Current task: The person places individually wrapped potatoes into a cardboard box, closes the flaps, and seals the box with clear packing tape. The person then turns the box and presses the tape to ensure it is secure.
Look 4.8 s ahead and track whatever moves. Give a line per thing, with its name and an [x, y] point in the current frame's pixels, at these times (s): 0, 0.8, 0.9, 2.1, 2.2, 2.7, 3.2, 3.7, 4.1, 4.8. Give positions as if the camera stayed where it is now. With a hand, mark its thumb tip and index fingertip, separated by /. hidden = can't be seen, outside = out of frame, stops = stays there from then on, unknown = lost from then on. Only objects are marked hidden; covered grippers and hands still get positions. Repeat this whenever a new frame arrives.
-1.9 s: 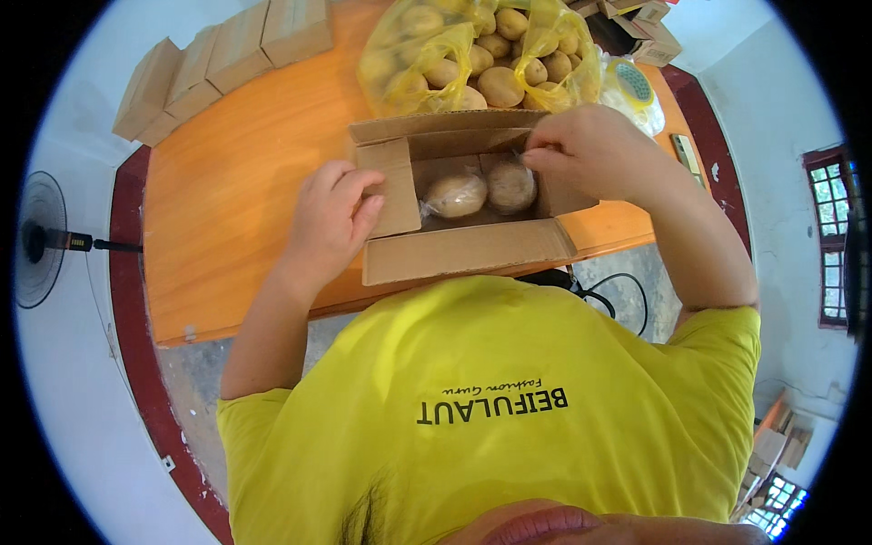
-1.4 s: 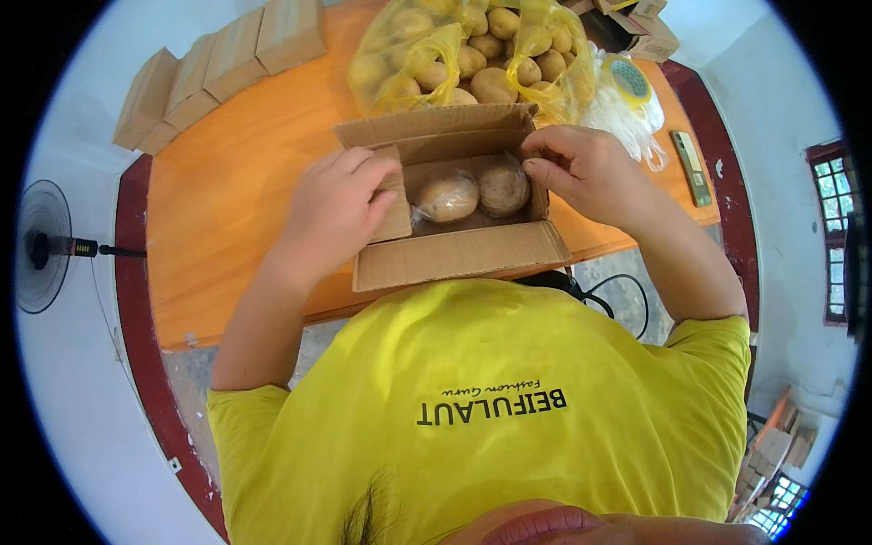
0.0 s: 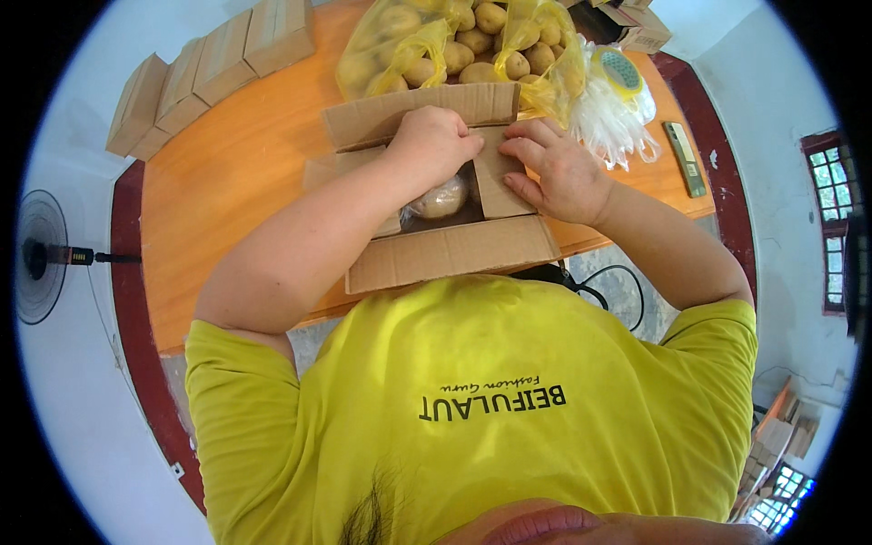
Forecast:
cardboard box: [439, 191] [442, 195] [443, 194] [432, 172] stops
left hand: [481, 147]/[460, 146] [478, 151]/[458, 135] [476, 150]/[459, 136] [375, 231]/[372, 190] [388, 239]/[381, 196] [404, 241]/[390, 202] [405, 237]/[389, 205] [409, 239]/[394, 205] [408, 236]/[394, 204] [467, 192]/[462, 173]
right hand: [511, 179]/[506, 150] [542, 214]/[524, 199] [544, 217]/[526, 201] [519, 179]/[526, 159] [517, 182]/[525, 156] [516, 158]/[527, 143] [488, 128]/[490, 114] [505, 142]/[489, 125] [507, 133]/[490, 120] [505, 135]/[484, 123]

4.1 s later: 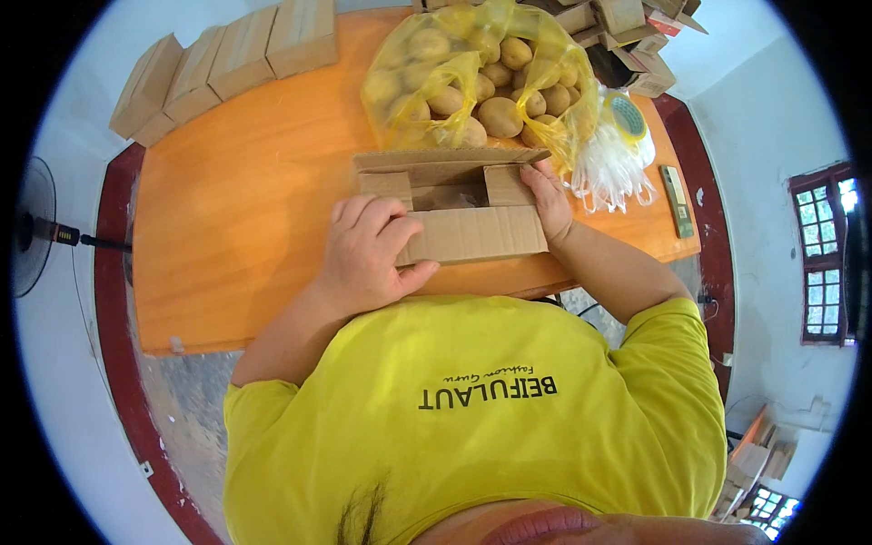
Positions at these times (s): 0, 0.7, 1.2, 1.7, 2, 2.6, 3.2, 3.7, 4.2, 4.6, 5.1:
left hand: [421, 264]/[413, 231] [482, 226]/[479, 206] [483, 218]/[481, 175] [484, 218]/[482, 166] [484, 219]/[482, 166] [476, 230]/[481, 191] [432, 262]/[431, 189] [434, 262]/[428, 196] [459, 262]/[468, 179] [458, 260]/[459, 176] [462, 256]/[460, 177]

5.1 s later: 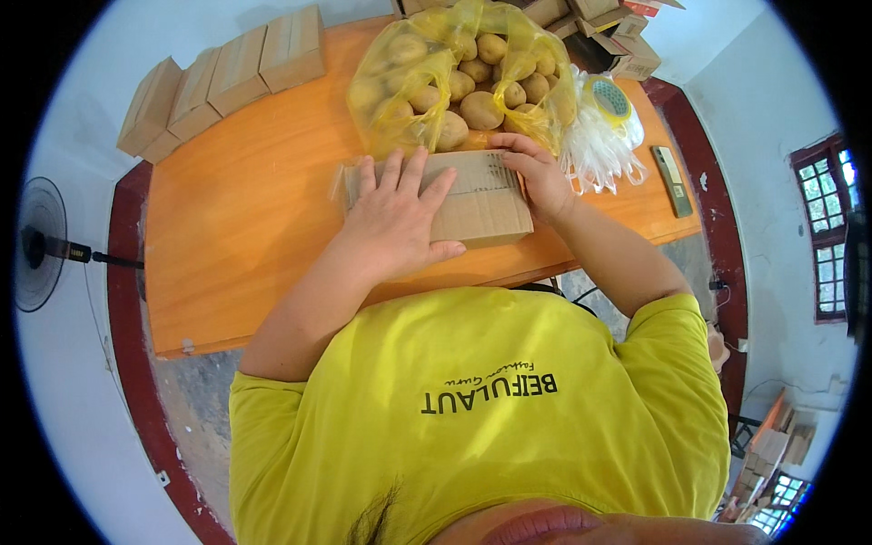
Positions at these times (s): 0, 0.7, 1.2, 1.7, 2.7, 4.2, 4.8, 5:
strip of clear packing tape: [337, 183] [337, 183] [337, 183] [337, 183] [337, 183] hidden [333, 204] [332, 205]
left hand: [451, 244]/[443, 169] [425, 249]/[420, 170] [422, 249]/[411, 176] [425, 249]/[412, 175] [397, 261]/[383, 221] [399, 251]/[388, 205] [315, 208]/[335, 179] [305, 205]/[331, 177]
right hand: [498, 166]/[486, 142] [470, 253]/[457, 158] [473, 252]/[454, 156] [446, 255]/[426, 160] [449, 252]/[413, 187] [430, 253]/[404, 178] [429, 253]/[395, 193] [428, 253]/[394, 192]

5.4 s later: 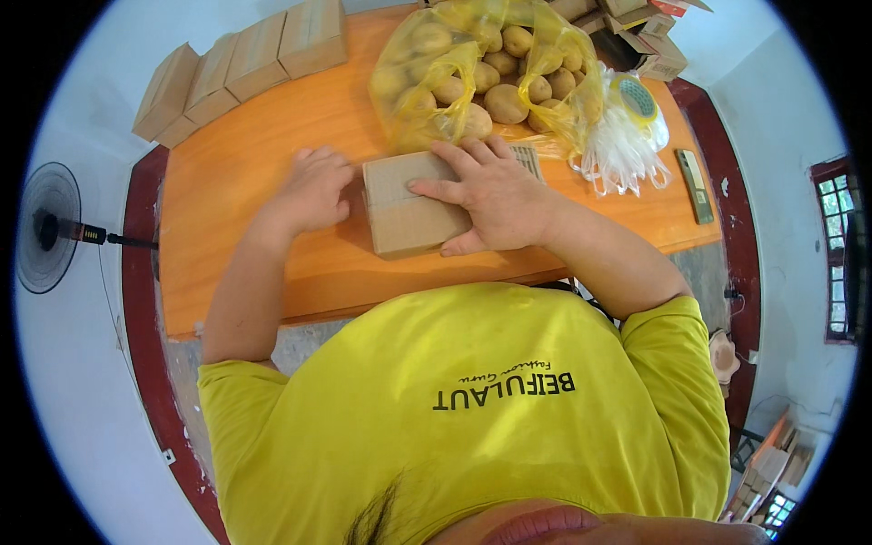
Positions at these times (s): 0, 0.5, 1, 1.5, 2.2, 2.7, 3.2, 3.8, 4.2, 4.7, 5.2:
strip of clear packing tape: [349, 198] [323, 210] [295, 204] [298, 209] [323, 188] [410, 180] [423, 192] [425, 194] [438, 201] [466, 190] [477, 183]
left hand: [336, 199]/[351, 179] [293, 212]/[281, 213] [274, 163]/[270, 189] [253, 200]/[245, 204] [290, 184]/[287, 190] [425, 162]/[418, 176] [448, 175]/[444, 189] [451, 173]/[447, 187] [459, 170]/[466, 187] [449, 146]/[464, 171] [458, 226]/[460, 195]
right hand: [447, 246]/[416, 183] [445, 246]/[413, 183] [446, 247]/[415, 183] [445, 248]/[416, 182] [445, 247]/[415, 184] [445, 248]/[417, 186] [445, 248]/[436, 163] [439, 240]/[434, 166] [443, 211]/[441, 165] [515, 156]/[520, 155] [539, 161]/[537, 176]

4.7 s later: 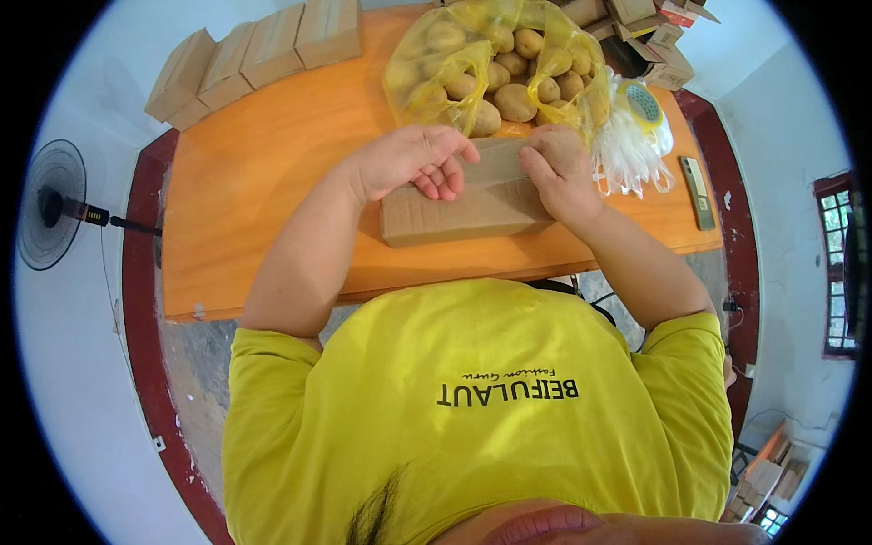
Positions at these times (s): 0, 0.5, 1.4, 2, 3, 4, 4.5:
strip of clear packing tape: [474, 180] [488, 174] [494, 171] [478, 164] stops
left hand: [459, 136]/[472, 163] [464, 216]/[467, 186] [467, 232]/[481, 183] [461, 234]/[483, 189] [475, 225]/[488, 162] [474, 223]/[485, 155] [411, 232]/[386, 171]
right hand: [522, 151]/[527, 151] [546, 158]/[543, 173] [548, 159]/[542, 173] [547, 158]/[540, 171] [546, 160]/[537, 169] [545, 163]/[532, 175] [549, 167]/[535, 174]

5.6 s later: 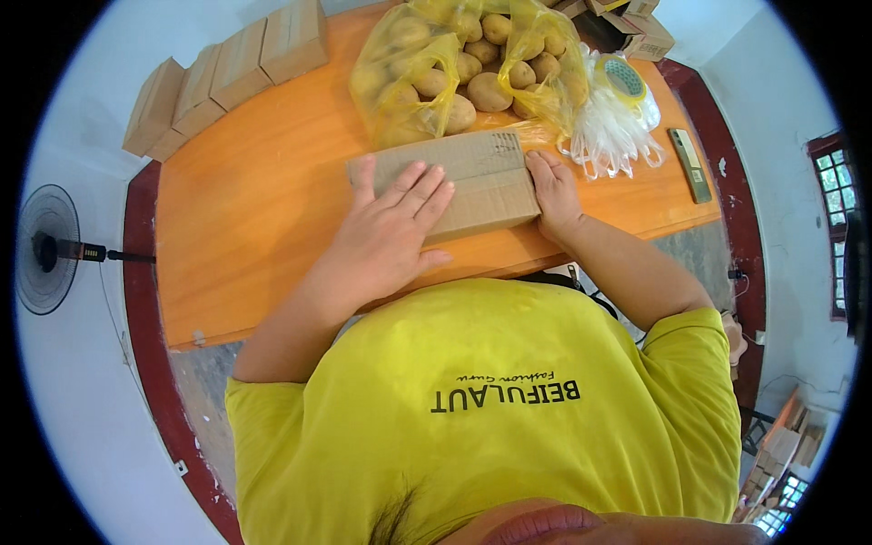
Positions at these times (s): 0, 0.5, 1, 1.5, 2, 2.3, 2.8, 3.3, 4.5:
left hand: [439, 255]/[444, 184] [479, 243]/[483, 172] [497, 238]/[503, 167] [502, 236]/[514, 163] unknown

